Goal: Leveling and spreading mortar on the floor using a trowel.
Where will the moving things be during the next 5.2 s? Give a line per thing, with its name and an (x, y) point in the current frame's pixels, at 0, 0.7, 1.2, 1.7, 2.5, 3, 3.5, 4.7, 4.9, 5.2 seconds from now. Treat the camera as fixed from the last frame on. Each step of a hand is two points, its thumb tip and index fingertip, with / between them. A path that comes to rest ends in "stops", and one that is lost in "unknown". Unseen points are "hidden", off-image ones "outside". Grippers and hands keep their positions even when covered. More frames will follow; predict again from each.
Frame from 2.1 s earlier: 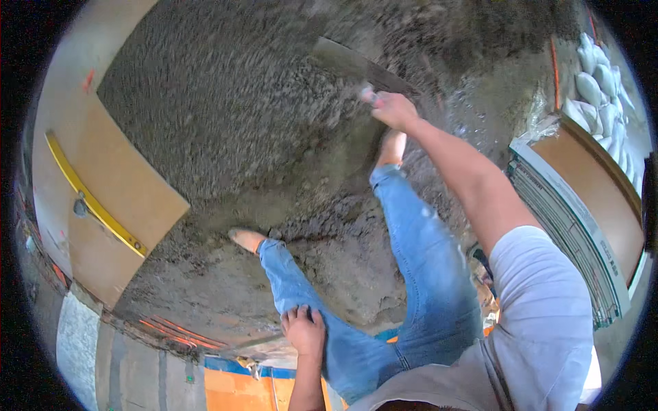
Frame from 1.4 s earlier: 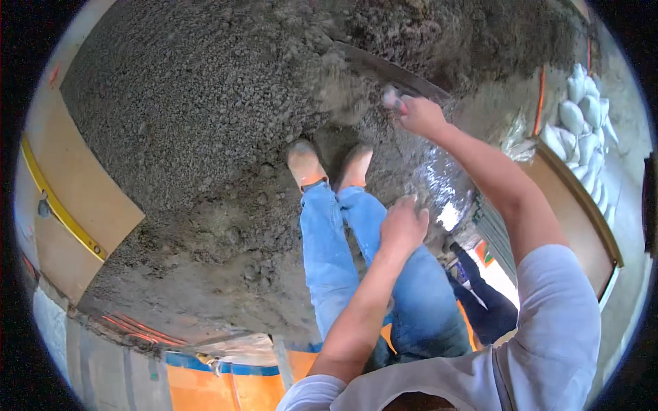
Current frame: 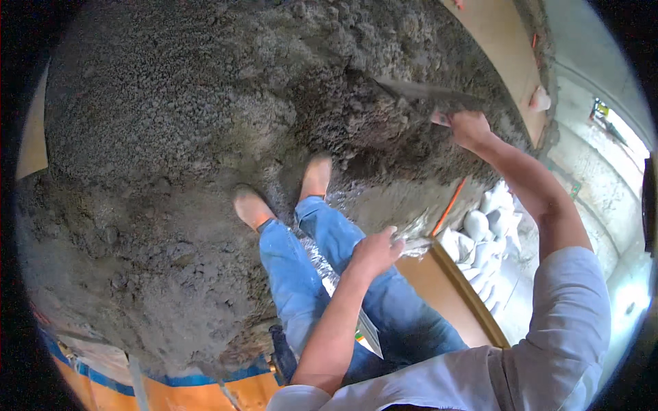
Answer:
notched steel trowel with pink handle: (434, 100) (444, 60) (437, 96) (292, 63) (386, 130) (357, 140) (297, 133) (409, 42) (420, 68) (423, 86)
left hand: (401, 242)/(392, 230) (405, 240)/(394, 226) (401, 242)/(390, 228) (390, 248)/(379, 235) (393, 254)/(384, 245) (401, 262)/(391, 256) (402, 257)/(396, 251) (352, 125)/(351, 111) (343, 128)/(343, 118) (356, 137)/(355, 130)
right hand: (454, 125)/(447, 118) (465, 95)/(454, 82) (453, 120)/(447, 120) (316, 96)/(303, 94) (375, 165)/(373, 158) (345, 181)/(347, 180) (292, 173)/(298, 164) (395, 62)/(392, 62) (405, 96)/(402, 96) (417, 114)/(417, 111)

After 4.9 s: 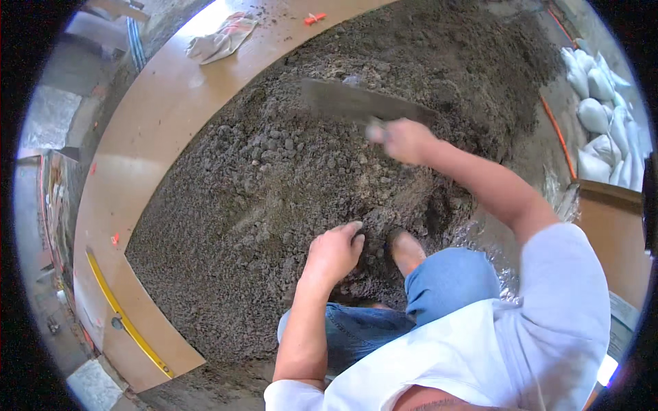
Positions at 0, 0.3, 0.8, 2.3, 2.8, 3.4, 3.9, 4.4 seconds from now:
notched steel trowel with pink handle: (370, 107) (403, 104) (279, 96) (376, 23) (445, 163) (384, 98) (468, 180) (424, 123)
left hand: (358, 238)/(356, 227) (360, 246)/(358, 238) (298, 351)/(291, 349) (324, 317)/(312, 300) (334, 280)/(324, 271) (354, 258)/(346, 244) (350, 263)/(343, 248) (362, 260)/(355, 243)
right hand: (390, 141)/(392, 142) (428, 130)/(427, 126) (293, 62)/(290, 58) (371, 7)/outside (467, 195)/(468, 186) (393, 108)/(397, 118) (484, 213)/(487, 215) (431, 137)/(430, 141)

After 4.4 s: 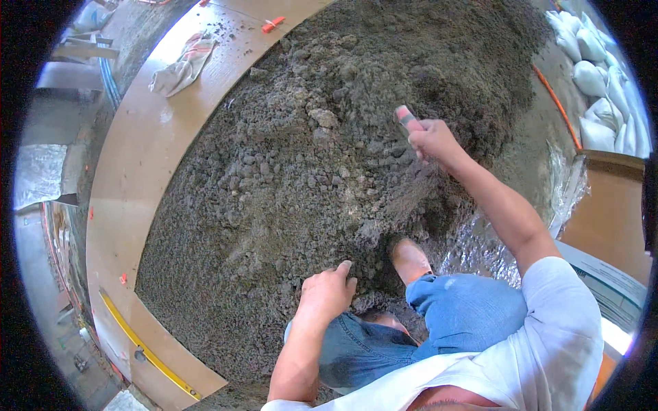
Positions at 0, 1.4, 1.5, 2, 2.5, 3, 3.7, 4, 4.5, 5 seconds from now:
notched steel trowel with pink handle: (403, 123) (311, 64) (302, 67) (328, 41) (361, 37) (287, 111) (275, 96) (290, 73) (226, 115) (279, 89)
left hand: (355, 282)/(347, 264) (347, 277)/(339, 260) (347, 276)/(339, 260) (336, 288)/(327, 270) (342, 287)/(333, 269) (354, 277)/(346, 258) (346, 274)/(337, 257) (341, 276)/(332, 259) (336, 281)/(328, 265) (338, 276)/(330, 260)
right hand: (413, 137)/(413, 142) (313, 93)/(321, 93) (304, 94)/(313, 95) (314, 41)/(331, 53) (355, 65)/(366, 65) (288, 144)/(279, 139) (273, 128)/(278, 124) (272, 79)/(285, 101) (228, 112)/(231, 114) (280, 89)/(291, 98)

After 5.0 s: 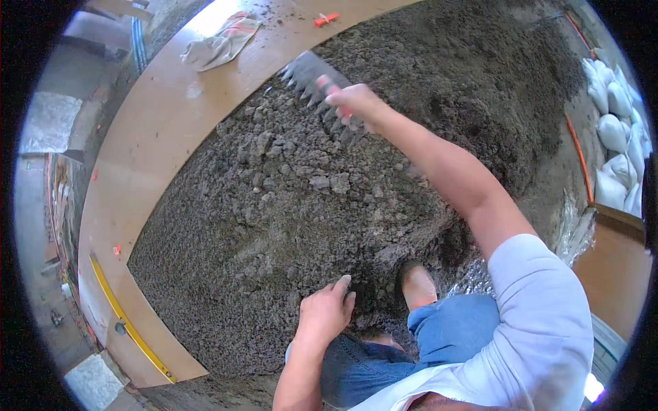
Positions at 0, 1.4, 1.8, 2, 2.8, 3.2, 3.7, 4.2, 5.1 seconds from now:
notched steel trowel with pink handle: (326, 90) (397, 83) (339, 150) (332, 137) (217, 196) (285, 130) (326, 96) (340, 187) (378, 218)
left hand: (353, 296)/(347, 278) (370, 291)/(366, 273) (357, 306)/(352, 287) (359, 309)/(352, 289) (342, 306)/(336, 292) (332, 342)/(323, 327) (331, 347)/(322, 333) (334, 340)/(327, 325) (335, 347)/(329, 332)
right hand: (328, 92)/(337, 103) (418, 123)/(417, 115) (368, 187)/(369, 179) (350, 180)/(347, 172) (225, 219)/(232, 216) (275, 145)/(311, 152) (311, 99)/(341, 110) (377, 189)/(376, 185) (426, 231)/(419, 226)

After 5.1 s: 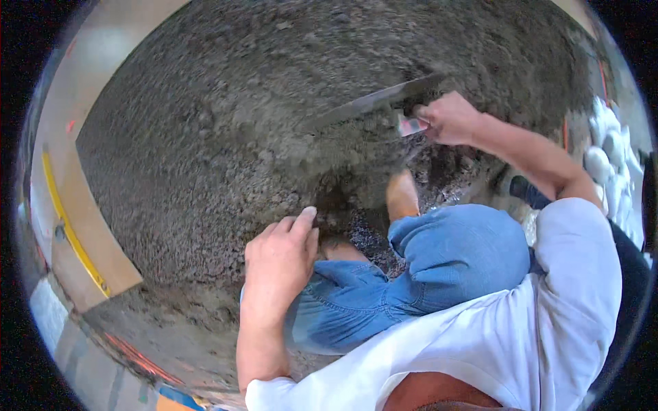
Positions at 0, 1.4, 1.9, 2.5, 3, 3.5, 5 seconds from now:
notched steel trowel with pink handle: (382, 103) (504, 91) (505, 23) (491, 17) (493, 26) (488, 14) outside
left hand: (314, 235)/(309, 213) (330, 215)/(328, 197) (358, 186)/(360, 165) (335, 239)/(317, 222) (338, 246)/(319, 231) (350, 235)/(332, 217) (352, 231)/(335, 215)
right hand: (430, 130)/(424, 123) (484, 94)/(486, 97) (501, 40)/(499, 30) (480, 37)/(476, 38) (470, 34)/(468, 34) (468, 29)/(463, 27) (421, 17)/(420, 19)

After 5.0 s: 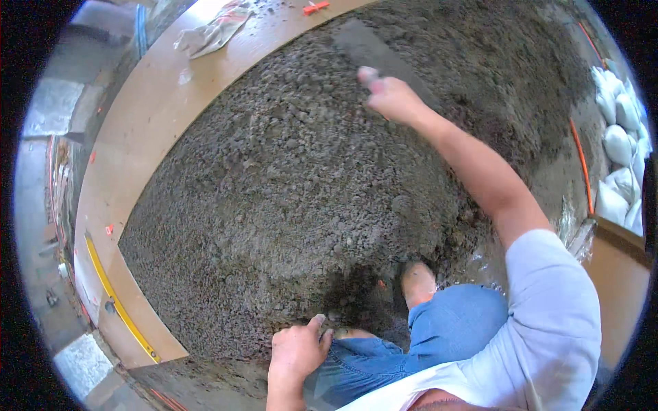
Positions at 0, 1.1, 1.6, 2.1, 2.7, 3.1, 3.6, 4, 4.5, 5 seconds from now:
notched steel trowel with pink handle: (380, 64) (399, 30) (436, 112) (318, 238) (339, 228) (322, 218) (274, 231) (288, 256) (277, 267) (325, 282)
left hand: (330, 334)/(319, 320) (321, 351)/(311, 336) (334, 364)/(324, 346) (338, 375)/(328, 358) (332, 386)/(319, 373) (332, 389)/(319, 374) (332, 390)/(320, 376) (332, 395)/(321, 380) (337, 388)/(325, 377) (337, 390)/(326, 374)
right hand: (366, 103)/(369, 102) (405, 65)/(409, 64) (442, 152)/(442, 146) (364, 248)/(358, 243) (385, 228)/(384, 225) (354, 231)/(360, 225) (302, 250)/(308, 241) (322, 271)/(325, 265) (326, 266)/(321, 267) (385, 299)/(376, 291)

